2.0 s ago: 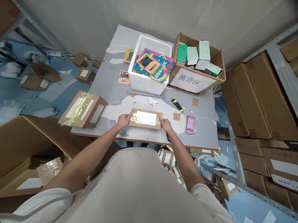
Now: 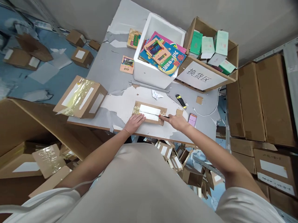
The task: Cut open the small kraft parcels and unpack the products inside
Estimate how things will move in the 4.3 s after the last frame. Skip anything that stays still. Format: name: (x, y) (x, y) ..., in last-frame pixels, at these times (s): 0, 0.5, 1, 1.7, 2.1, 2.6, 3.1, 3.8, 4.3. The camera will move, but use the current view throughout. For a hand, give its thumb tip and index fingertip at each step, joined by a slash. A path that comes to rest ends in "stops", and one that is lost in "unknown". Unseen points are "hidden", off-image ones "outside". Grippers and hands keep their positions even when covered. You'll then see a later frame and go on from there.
red and black utility knife: (167, 118) (183, 123) (172, 125) (173, 119) (172, 119) (172, 118) (169, 119) (159, 119) (164, 112)
left hand: (140, 120)/(146, 118) (142, 121)/(147, 117) (147, 124)/(147, 103) (150, 121)/(146, 101) (150, 122)/(146, 101) (151, 121)/(147, 101) (151, 118)/(145, 99) (152, 118)/(142, 101) (141, 120)/(141, 112)
right hand: (172, 120)/(161, 115) (185, 129)/(183, 119) (174, 128)/(174, 121) (175, 125)/(176, 117) (174, 125)/(174, 117) (173, 124)/(173, 114) (172, 127)/(171, 118) (161, 120)/(160, 117) (163, 114)/(163, 112)

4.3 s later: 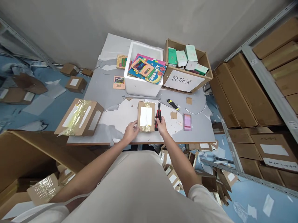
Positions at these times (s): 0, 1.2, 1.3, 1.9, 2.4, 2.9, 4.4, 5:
small kraft parcel with white label: (146, 116) (144, 116) (145, 115) (144, 117) (144, 116) (144, 117) (144, 124) (144, 121)
red and black utility knife: (158, 116) (165, 116) (165, 121) (159, 119) (161, 126) (170, 127) (162, 130) (163, 116)
left hand: (139, 128)/(138, 121) (135, 119)/(134, 109) (139, 120)/(140, 107) (145, 123)/(141, 109) (146, 124)/(141, 110) (146, 125)/(141, 110) (132, 136)/(129, 129) (132, 119)/(131, 122)
right hand: (158, 118)/(158, 116) (163, 118)/(164, 115) (163, 122)/(166, 116) (161, 128)/(162, 118) (162, 130)/(160, 120) (168, 134)/(171, 125) (157, 135)/(160, 131) (159, 119)/(162, 120)

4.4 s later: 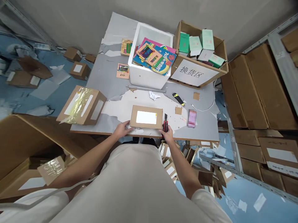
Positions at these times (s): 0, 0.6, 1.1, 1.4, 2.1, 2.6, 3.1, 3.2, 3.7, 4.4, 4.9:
small kraft parcel with white label: (147, 118) (148, 115) (149, 109) (149, 109) (149, 109) stops
red and black utility knife: (165, 125) (168, 110) (153, 106) (148, 109) (163, 111) (180, 117) (170, 119) (172, 119) (170, 115) (170, 122) (171, 127)
left hand: (134, 128)/(131, 121) (134, 111)/(133, 115) (139, 117)/(144, 114) (139, 117)/(144, 114) (140, 117)/(143, 114) (144, 120)/(144, 113) (150, 117)/(147, 100) stops
right hand: (159, 129)/(163, 126) (163, 113)/(166, 115) (157, 109)/(153, 104) (153, 110)/(143, 106) (168, 112)/(159, 110) (181, 121)/(180, 112) (170, 120)/(171, 113) (171, 119)/(172, 113) (171, 119)/(170, 112) (171, 126)/(169, 118) (170, 126)/(172, 123)

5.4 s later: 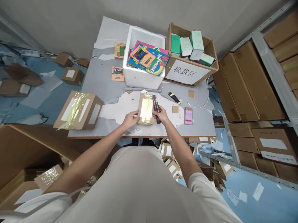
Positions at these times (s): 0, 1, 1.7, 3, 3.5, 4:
red and black utility knife: (157, 110) (162, 122) (169, 117) (165, 122) (173, 119) (169, 120)
left hand: (140, 116)/(139, 111) (136, 101)/(136, 99) (146, 116)/(144, 101) (149, 116)/(144, 101) (148, 117)/(145, 104) (144, 120)/(145, 114)
right hand: (152, 112)/(156, 109) (160, 119)/(160, 119) (167, 118)/(169, 111) (167, 124)/(164, 115) (173, 126)/(176, 117) (164, 115)/(166, 107)

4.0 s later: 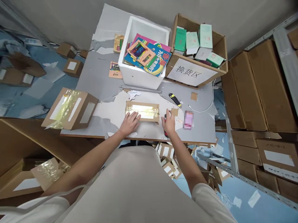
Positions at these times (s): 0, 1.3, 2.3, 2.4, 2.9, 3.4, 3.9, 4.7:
green product box with pink bottle picture: hidden (143, 113) (143, 113) (143, 113) (140, 113) (141, 113) (140, 111) (136, 110)
left hand: (139, 123)/(141, 116) (127, 119)/(130, 100) (138, 118)/(131, 107) (134, 117)/(129, 106) (129, 116)/(130, 106) (131, 125)/(128, 103) (131, 123)/(125, 102) (125, 118)/(131, 113)
right hand: (161, 119)/(164, 110) (151, 123)/(145, 120) (157, 115)/(157, 109) (159, 116)/(158, 109) (153, 112)/(150, 113) (152, 115)/(150, 109) (149, 114)/(150, 104) (140, 113)/(139, 104)

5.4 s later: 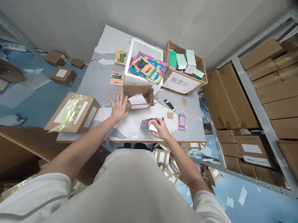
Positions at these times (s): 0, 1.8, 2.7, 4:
green product box with pink bottle picture: (149, 125) (141, 122) (124, 129) (124, 129)
pink thermos bottle: hidden (157, 113) (153, 123) (155, 117)
left hand: (128, 113)/(127, 99) (144, 131)/(138, 112) (147, 129)/(151, 121) (139, 123)/(148, 126)
right hand: (153, 132)/(151, 125) (172, 121)/(171, 115) (165, 107)/(162, 103) (171, 112)/(171, 104)

